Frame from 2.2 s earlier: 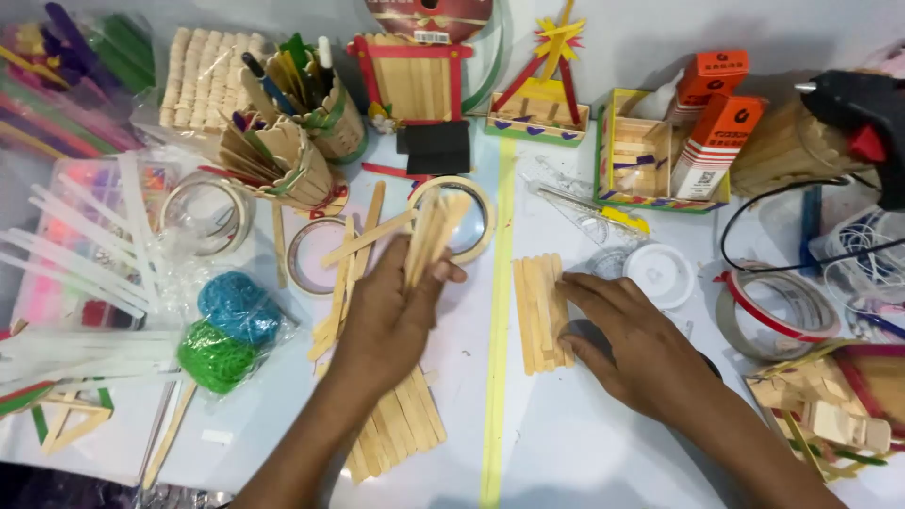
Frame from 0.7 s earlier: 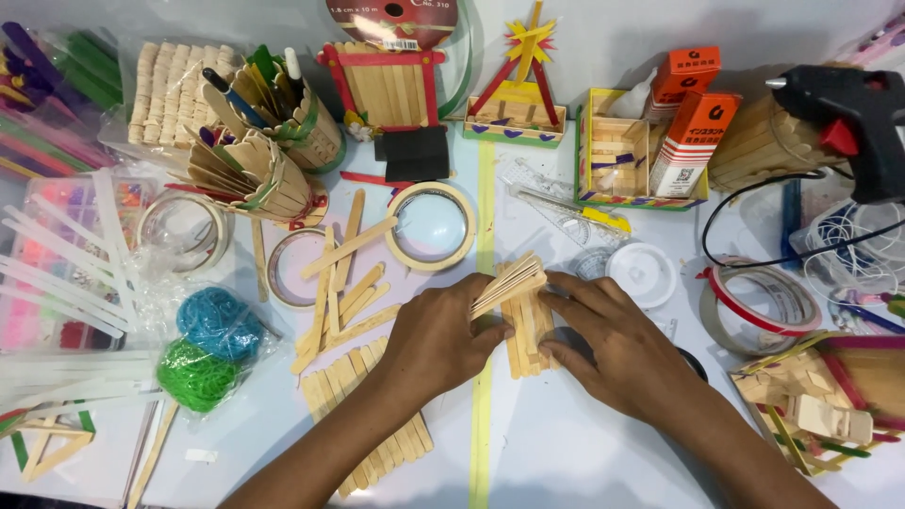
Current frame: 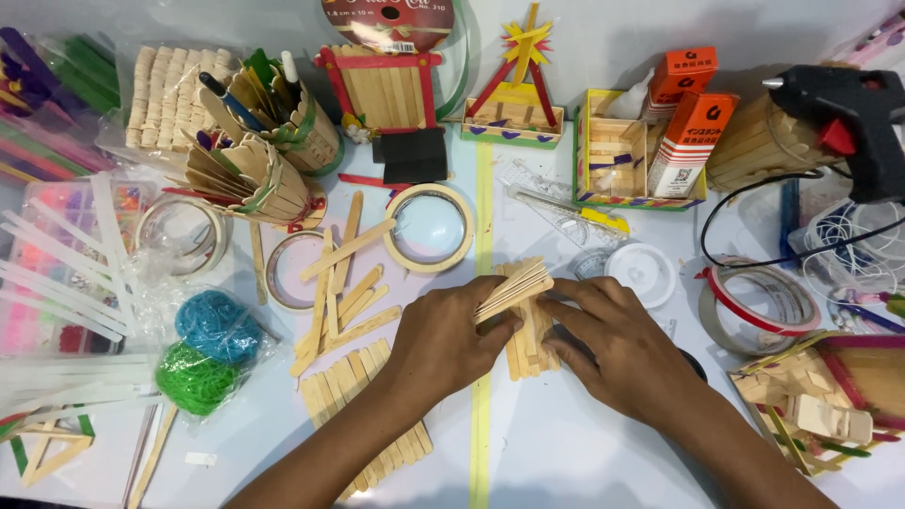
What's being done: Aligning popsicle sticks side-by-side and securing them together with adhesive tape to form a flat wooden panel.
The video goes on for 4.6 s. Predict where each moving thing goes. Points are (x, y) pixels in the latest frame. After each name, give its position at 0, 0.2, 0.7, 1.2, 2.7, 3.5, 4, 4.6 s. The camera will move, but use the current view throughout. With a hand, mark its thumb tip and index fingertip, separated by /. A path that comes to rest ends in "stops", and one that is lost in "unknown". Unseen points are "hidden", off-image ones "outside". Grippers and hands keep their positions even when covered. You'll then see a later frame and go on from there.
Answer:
wooden popsicle stick: hidden hidden hidden hidden (578, 328) (593, 316) (574, 313) (551, 328)
right hand: (546, 341)/(539, 303) (545, 341)/(535, 305) (545, 341)/(536, 310) (545, 340)/(534, 309) (583, 385)/(581, 332) (601, 343)/(612, 344) (587, 343)/(594, 346) (569, 346)/(551, 305)

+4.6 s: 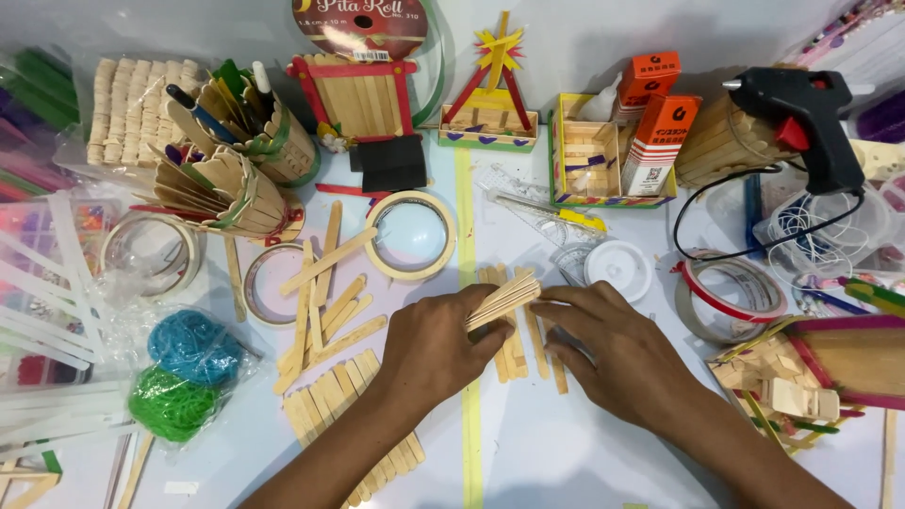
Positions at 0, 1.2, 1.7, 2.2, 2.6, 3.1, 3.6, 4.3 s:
bundle of popsicle sticks: (502, 301) (501, 300) (502, 298) (501, 298) (502, 298) (502, 298) (502, 302) (468, 283)
left hand: (505, 327)/(498, 292) (500, 328)/(491, 292) (504, 328)/(491, 293) (504, 325)/(498, 294) (506, 329)/(489, 292) (507, 329)/(488, 293) (507, 330)/(492, 295) (479, 304)/(453, 317)
right hand: (553, 344)/(533, 305) (544, 352)/(539, 320) (541, 354)/(534, 327) (537, 361)/(534, 318) (538, 362)/(532, 322) (535, 365)/(534, 327) (548, 349)/(539, 320) (567, 408)/(561, 382)

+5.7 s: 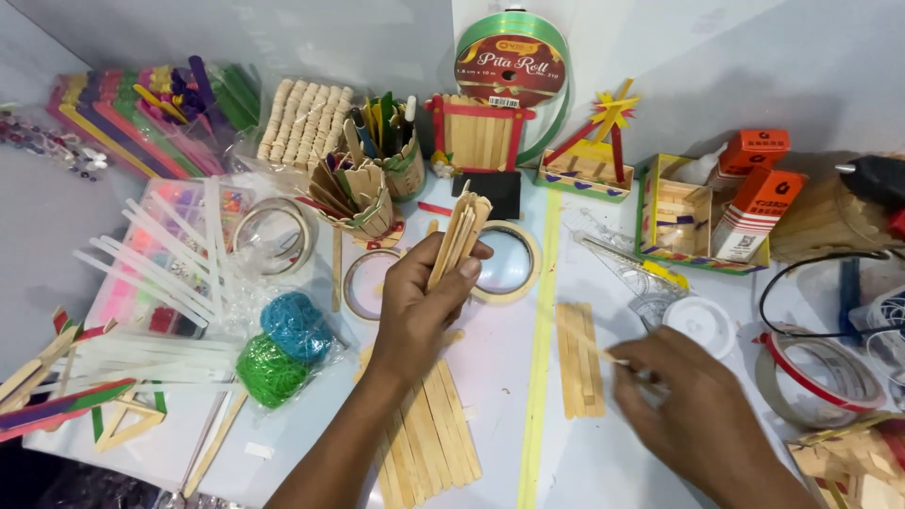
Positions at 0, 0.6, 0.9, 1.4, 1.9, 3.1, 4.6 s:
bundle of popsicle sticks: (458, 240) (492, 271) (496, 273) (488, 259) (482, 258) (462, 250) (464, 252)
wooden popsicle stick: (591, 346) (401, 286) stops
wooden popsicle stick: hidden hidden (528, 264) (540, 264) (545, 262) (630, 358) (610, 359)
wooden popsicle stick: hidden hidden hidden hidden (533, 253) (505, 241) (506, 244)
left hand: (471, 262)/(489, 254) (506, 291)/(519, 286) (511, 288)/(526, 294) (501, 275)/(512, 289) (497, 272)/(506, 277) (478, 260)/(490, 263) (483, 260)/(492, 265)
right hand: (621, 372)/(611, 360) (530, 263)/(523, 245) (556, 255)/(544, 251) (573, 256)/(562, 259) (582, 257)/(577, 254) (656, 384)/(624, 326) (628, 389)/(610, 313)

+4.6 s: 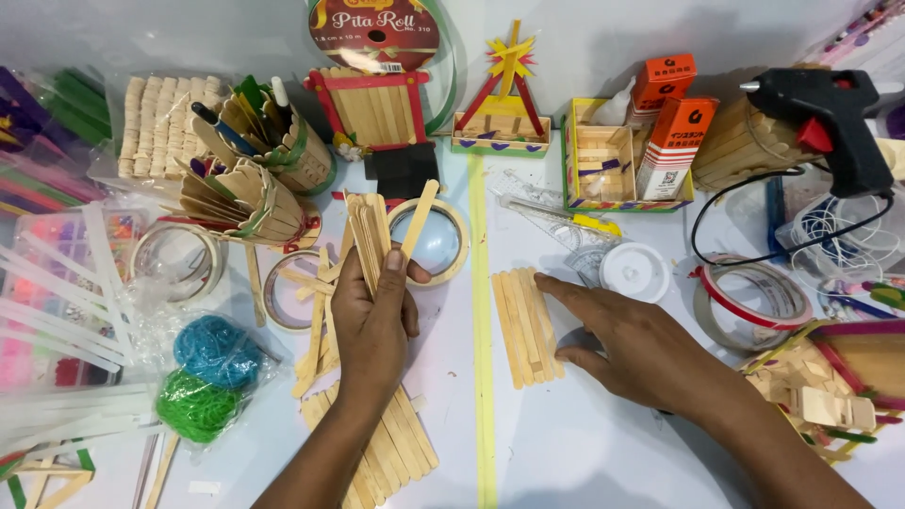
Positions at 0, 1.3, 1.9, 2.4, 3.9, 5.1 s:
bundle of popsicle sticks: (371, 243) (457, 279) (440, 271) (431, 265) stops
wooden popsicle stick: (416, 226) (502, 267) (570, 300) (573, 319) (559, 320) (558, 321)
left hand: (390, 249)/(407, 251) (471, 295)/(479, 295) (452, 287)/(464, 290) (445, 284)/(457, 279) stops
right hand: (570, 350)/(543, 276) (520, 271)/(520, 273) (582, 280)/(587, 287) (593, 305)/(579, 283) (577, 361)/(550, 277) (574, 361)/(549, 279)

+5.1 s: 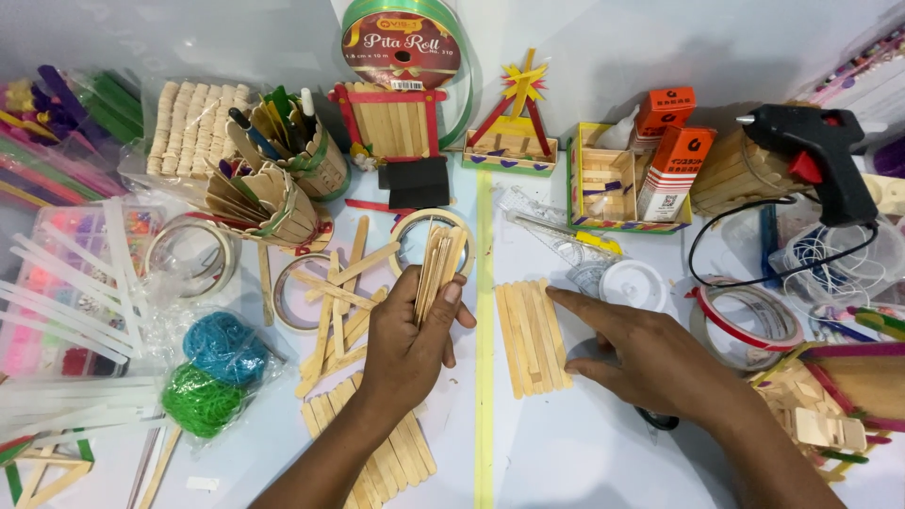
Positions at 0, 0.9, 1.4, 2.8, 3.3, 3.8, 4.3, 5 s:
bundle of popsicle sticks: (440, 270) (480, 299) (464, 287) (457, 281) stops
wooden popsicle stick: hidden (511, 305) (549, 291) (578, 322) (582, 330) (576, 327) (568, 329) (567, 329)
left hand: (451, 288)/(464, 287) (494, 319)/(500, 317) (475, 303)/(484, 306) (468, 301)/(482, 298) stops
right hand: (573, 373)/(551, 292) (542, 295)/(537, 304) (575, 259)/(581, 267) (584, 287)/(580, 271) (601, 351)/(572, 283) (593, 365)/(565, 287) (583, 369)/(558, 288) (582, 371)/(557, 292)

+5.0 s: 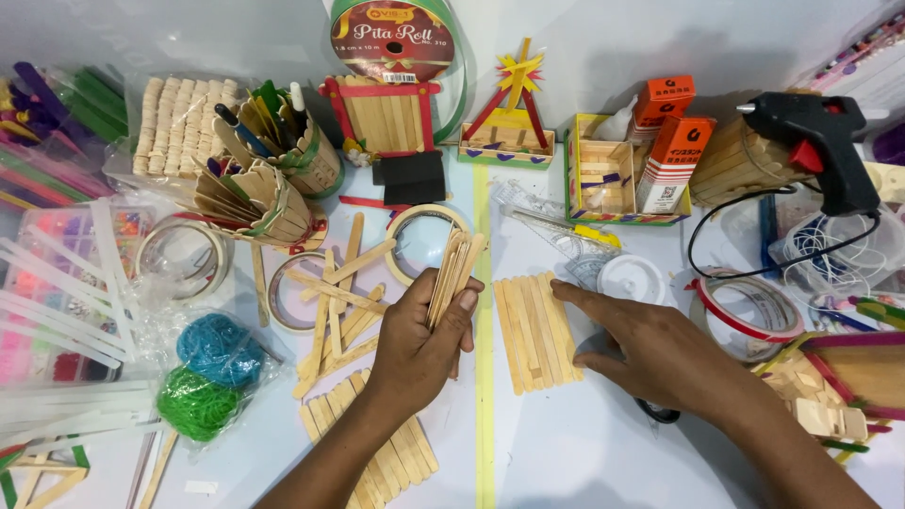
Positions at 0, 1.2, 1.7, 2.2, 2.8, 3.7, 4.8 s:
bundle of popsicle sticks: (455, 276) (444, 275) (398, 260) (397, 260) (399, 260) (399, 260) (457, 286)
wooden popsicle stick: (567, 325) (556, 348) stops
wooden popsicle stick: hidden (515, 266) (477, 339) (476, 342) (488, 343) (497, 340) (499, 346)
left hand: (468, 293)/(480, 294) (464, 290)/(474, 297) (419, 269)/(435, 274) (419, 269)/(436, 273) (420, 270)/(436, 273) (421, 270)/(437, 274) (473, 302)/(483, 296)
right hand: (582, 365)/(556, 287) (549, 234)/(545, 252) (482, 299)/(480, 299) (471, 374)/(461, 314) (481, 380)/(478, 315) (490, 381)/(486, 308) (478, 279)/(472, 270)

